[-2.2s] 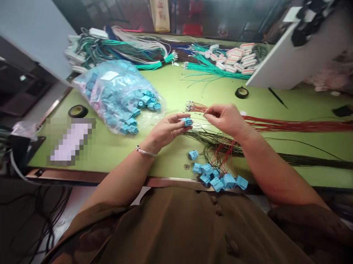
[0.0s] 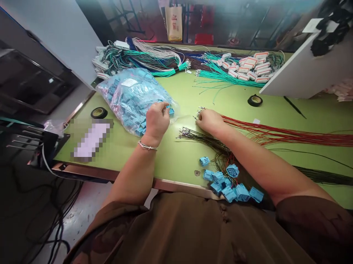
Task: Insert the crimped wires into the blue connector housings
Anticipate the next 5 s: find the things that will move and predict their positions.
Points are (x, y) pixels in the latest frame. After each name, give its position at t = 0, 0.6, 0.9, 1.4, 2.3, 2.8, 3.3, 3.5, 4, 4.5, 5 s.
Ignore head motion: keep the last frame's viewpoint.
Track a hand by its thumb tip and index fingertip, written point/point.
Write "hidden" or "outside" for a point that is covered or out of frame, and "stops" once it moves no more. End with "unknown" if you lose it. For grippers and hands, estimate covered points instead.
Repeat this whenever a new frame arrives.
blue connector housing: (170, 111) (177, 115) (166, 119) (194, 125) (200, 135) (200, 135) (204, 132) (203, 133) (200, 134) (201, 128) (203, 131)
red crimped wire: hidden (239, 128) (250, 136) (257, 141) (255, 144) (251, 146) (249, 147) (251, 146) (234, 154) (241, 161) (241, 164)
red crimped wire: hidden hidden hidden hidden hidden hidden hidden hidden (243, 126) (254, 139) (253, 142)
left hand: (173, 113)/(174, 111) (179, 118)/(180, 113) (173, 119)/(170, 117) (194, 117)/(193, 120) (206, 124)/(205, 133) (206, 124)/(198, 131) (206, 128)/(203, 128) (208, 131)/(203, 130) (204, 131)/(201, 130) (202, 125)/(202, 123) (204, 129)/(203, 125)
right hand: (199, 121)/(200, 122) (204, 121)/(202, 123) (210, 126)/(209, 130) (213, 131)/(214, 134) (210, 138)/(212, 143) (204, 137)/(205, 141) (209, 135)/(207, 137) (207, 135)/(207, 139) (206, 120)/(205, 122) (213, 130)/(209, 132) (213, 133)/(211, 135)

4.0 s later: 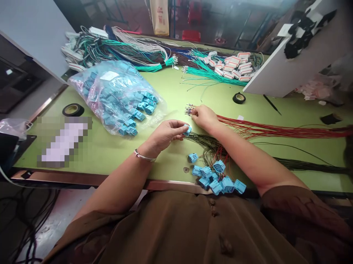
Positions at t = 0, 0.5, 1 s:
red crimped wire: (221, 149) (227, 155) (227, 158)
red crimped wire: (229, 122) (239, 133) (238, 137)
left hand: (191, 127)/(189, 126) (190, 121)/(190, 119) (192, 125)/(191, 121)
right hand: (194, 117)/(193, 118) (201, 126)/(198, 129) (201, 129)/(199, 131)

